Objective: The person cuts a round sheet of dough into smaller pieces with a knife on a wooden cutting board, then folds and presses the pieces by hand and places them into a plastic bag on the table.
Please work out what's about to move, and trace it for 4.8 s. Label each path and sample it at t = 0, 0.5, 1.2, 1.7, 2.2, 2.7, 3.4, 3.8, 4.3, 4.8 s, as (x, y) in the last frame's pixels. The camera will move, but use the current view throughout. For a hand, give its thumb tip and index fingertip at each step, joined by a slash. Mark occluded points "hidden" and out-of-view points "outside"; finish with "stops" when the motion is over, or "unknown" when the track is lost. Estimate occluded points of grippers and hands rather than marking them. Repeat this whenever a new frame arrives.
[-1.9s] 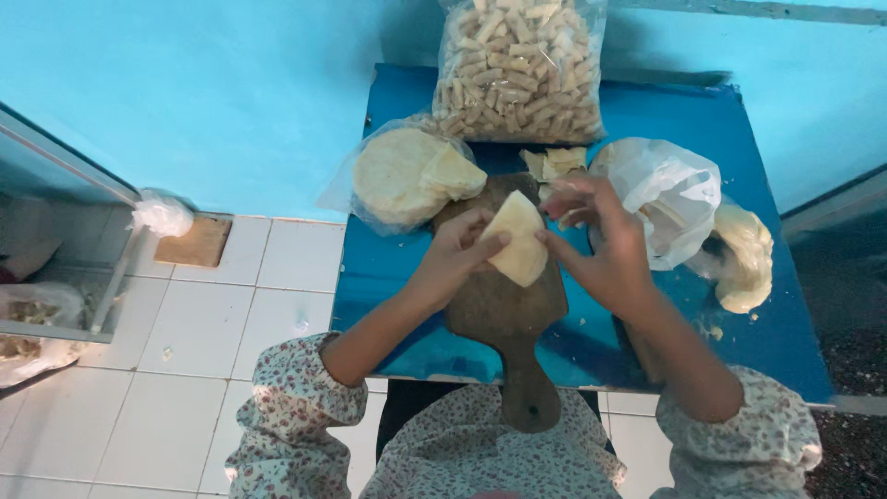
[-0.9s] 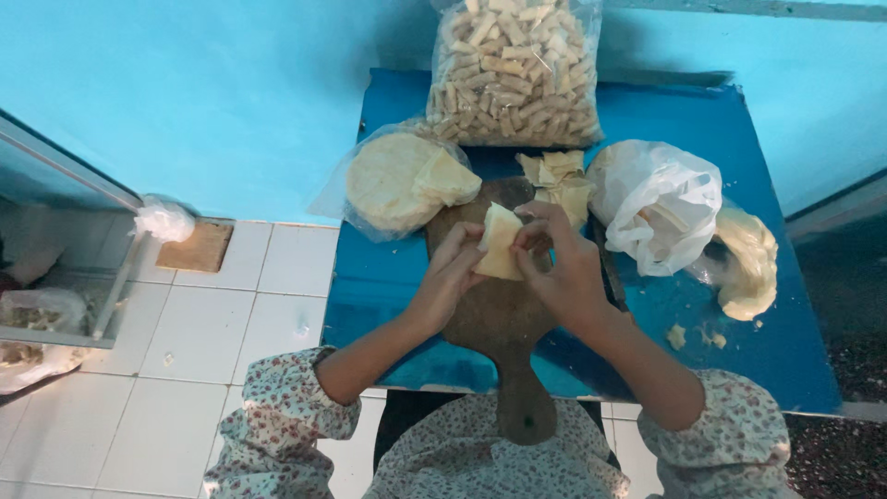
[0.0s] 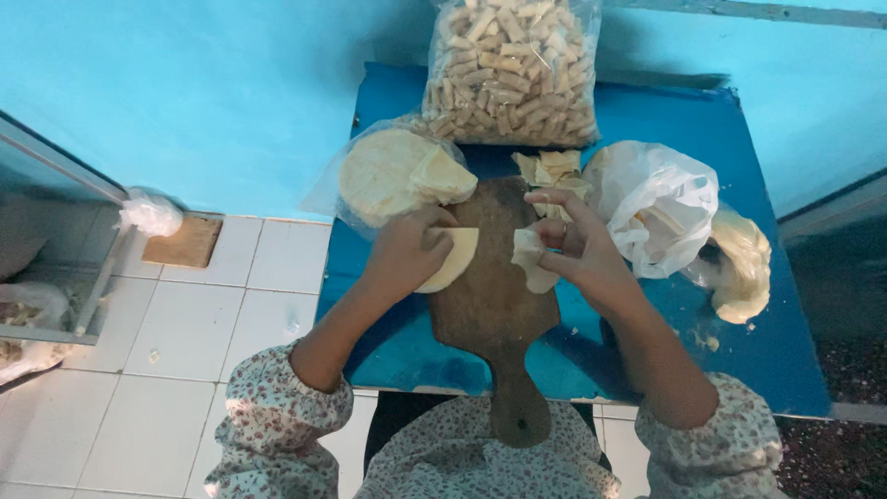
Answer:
stack of quarter-round dough sheets: (446, 258) (412, 248) (412, 248) (423, 250) (437, 254) stops
thin dough wedge: (532, 259) (514, 250) (507, 233) (508, 220) stops
thin dough wedge: hidden hidden hidden hidden hidden hidden (436, 212) (508, 263) (495, 247) (502, 240)
left hand: (448, 240)/(449, 225) (501, 253)/(490, 253) (484, 238)/(483, 208) (451, 225)/(447, 205) (443, 255)/(421, 241) (442, 255)/(427, 244) (428, 205)/(422, 203) (497, 251)/(496, 208) (468, 243)/(479, 230) (489, 242)/(490, 205)
right hand: (536, 263)/(531, 198) (530, 250)/(534, 192) (518, 232)/(526, 189) (521, 228)/(530, 186) (503, 239)/(503, 211) (500, 242)/(501, 216) (499, 230)/(492, 208) (518, 229)/(523, 184) (502, 268)/(494, 223) (514, 239)/(525, 190)

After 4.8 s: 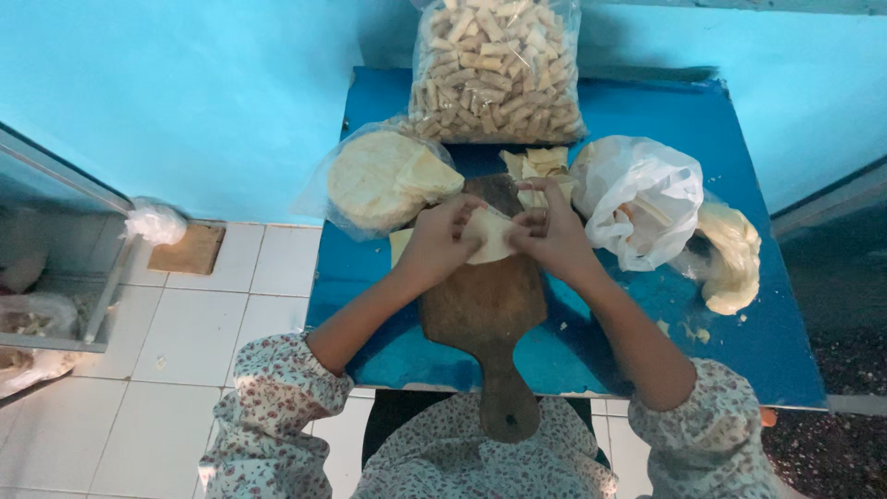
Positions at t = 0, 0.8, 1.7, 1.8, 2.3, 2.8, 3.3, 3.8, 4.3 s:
stack of quarter-round dough sheets: (401, 247) (422, 257) (405, 253) (405, 253) (405, 253) (405, 253) (428, 255) (416, 258) (405, 250)
thin dough wedge: hidden hidden hidden hidden hidden hidden hidden (423, 223) (493, 239)
left hand: (483, 241)/(483, 204) (430, 251)/(412, 236) (504, 268)/(501, 241) (487, 246)/(484, 217) (478, 254)/(475, 208) (450, 230)/(445, 209) (429, 249)/(418, 247) (412, 228)/(409, 225) (486, 264)/(489, 238)
right hand: (508, 237)/(518, 188) (501, 238)/(511, 195) (510, 228)/(496, 203) (512, 231)/(503, 200) (511, 247)/(518, 193) (504, 236)/(514, 189) (498, 237)/(502, 201) (470, 281)/(436, 242) (505, 229)/(503, 183)

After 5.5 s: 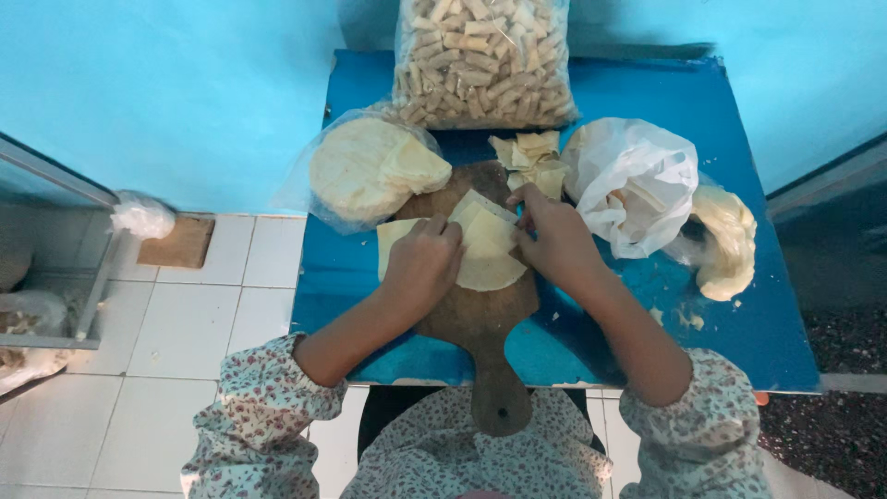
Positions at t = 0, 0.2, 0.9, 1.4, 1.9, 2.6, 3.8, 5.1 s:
stack of quarter-round dough sheets: (394, 243) (394, 243) (394, 243) (394, 243) (394, 243) (420, 239) (387, 232) (413, 243)
thin dough wedge: (488, 263) (488, 264) (486, 265) (487, 266) (486, 267) (465, 259) stops
thin dough wedge: hidden hidden hidden hidden hidden (419, 229) (478, 252) (465, 296)
left hand: (462, 251)/(453, 243) (453, 252)/(455, 240) (450, 247)/(447, 228) (455, 256)/(447, 236) (465, 269)/(454, 253) (427, 255)/(412, 235) (462, 241)/(469, 234) (422, 255)/(402, 237)
right hand: (516, 236)/(514, 203) (517, 235)/(514, 201) (510, 246)/(509, 204) (510, 230)/(512, 197) (508, 222)/(502, 196) (487, 242)/(471, 208) (490, 252)/(492, 187) (480, 291)/(459, 241)

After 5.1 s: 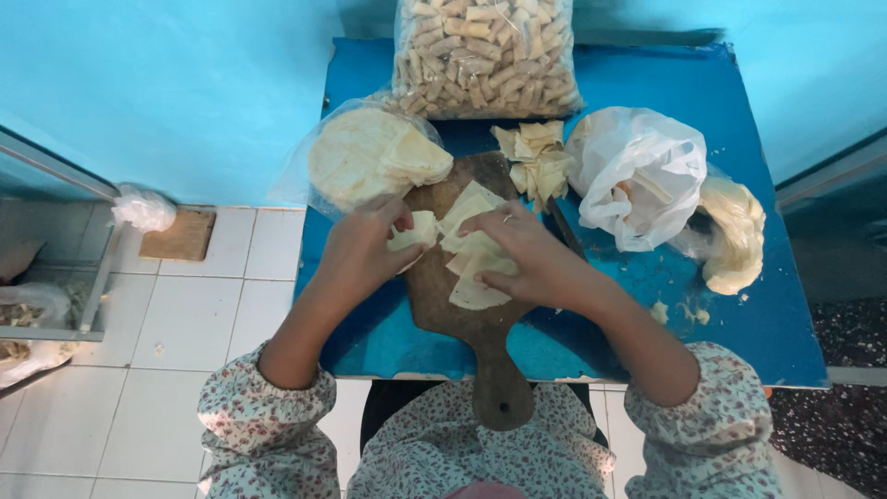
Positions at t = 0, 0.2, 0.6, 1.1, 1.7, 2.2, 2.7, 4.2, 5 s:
thin dough wedge: hidden hidden hidden (402, 229) (370, 193) (472, 260) (491, 296) stops
left hand: (423, 248)/(403, 229) (419, 246)/(406, 233) (408, 229)/(407, 225) (409, 226)/(409, 221) (367, 186)/(363, 179) (458, 250)/(448, 206) (480, 292)/(480, 246) (467, 299)/(454, 278) (489, 316)/(483, 285)
right hand: (482, 284)/(461, 234) (472, 283)/(444, 239) (469, 281)/(429, 233) (464, 277)/(428, 226) (459, 273)/(433, 219) (498, 231)/(495, 179) (514, 278)/(522, 228) (699, 349)/(685, 310) (619, 309)/(603, 283)

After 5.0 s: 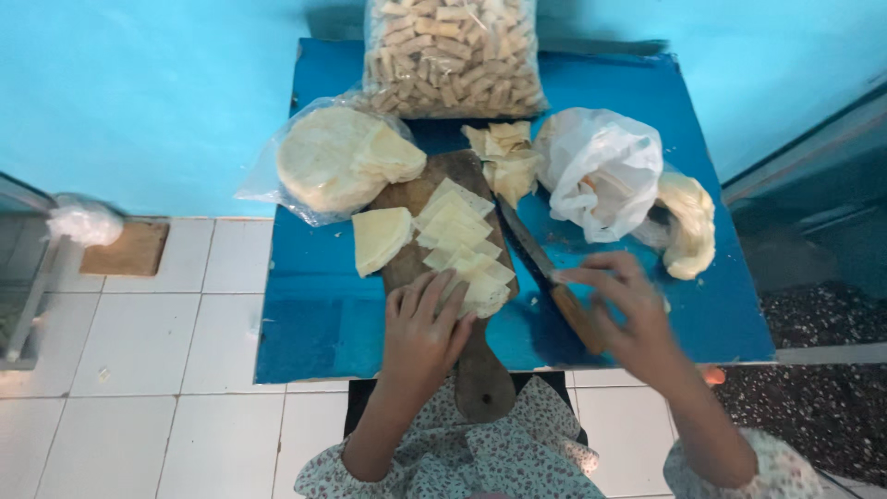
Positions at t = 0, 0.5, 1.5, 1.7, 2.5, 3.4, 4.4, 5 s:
left hand: (465, 314)/(458, 284) (465, 302)/(451, 274) (480, 318)/(469, 283) (481, 317)/(470, 283) (477, 315)/(475, 291) (479, 318)/(477, 290) (454, 312)/(454, 282) (469, 312)/(468, 282)
right hand: (589, 301)/(573, 276) (478, 250)/(456, 213) (508, 276)/(465, 250) (512, 253)/(472, 231) (514, 246)/(465, 226) (505, 202)/(461, 180) (686, 332)/(649, 289) (538, 280)/(486, 250)

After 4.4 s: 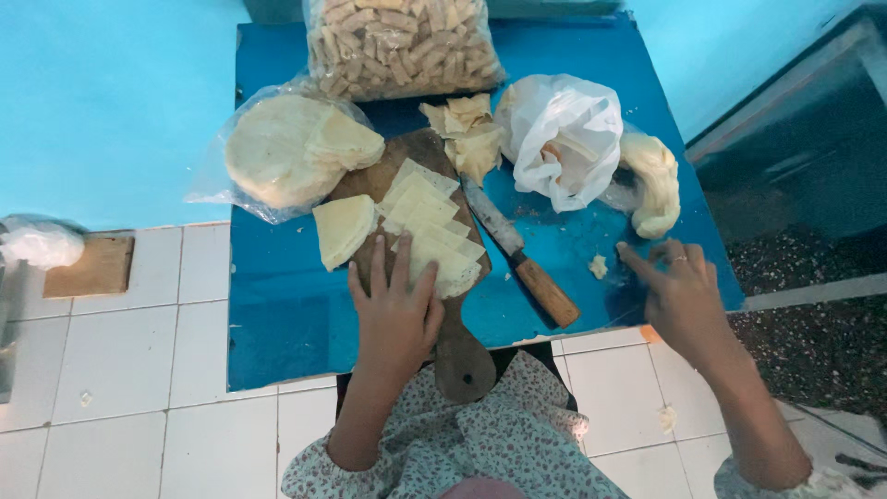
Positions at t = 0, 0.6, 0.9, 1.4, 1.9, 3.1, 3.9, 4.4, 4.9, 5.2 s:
small plastic spoon: hidden hidden hidden hidden hidden (573, 152) (464, 264) (631, 163) hidden hidden
left hand: (435, 296)/(432, 266) (450, 294)/(445, 265) (459, 295)/(455, 266) (462, 295)/(458, 268) (435, 289)/(412, 262) (418, 283)/(405, 258) (420, 274)/(404, 249) (440, 278)/(433, 255) (445, 284)/(439, 258) (448, 290)/(443, 264)
right hand: (663, 291)/(624, 253) (514, 255)/(459, 231) (483, 236)/(437, 210) (475, 189)/(424, 133) (579, 137)/(593, 122) (613, 155)/(645, 131) (512, 265)/(526, 251) (675, 175)/(717, 159) (511, 257)/(534, 215) (491, 273)/(503, 234)

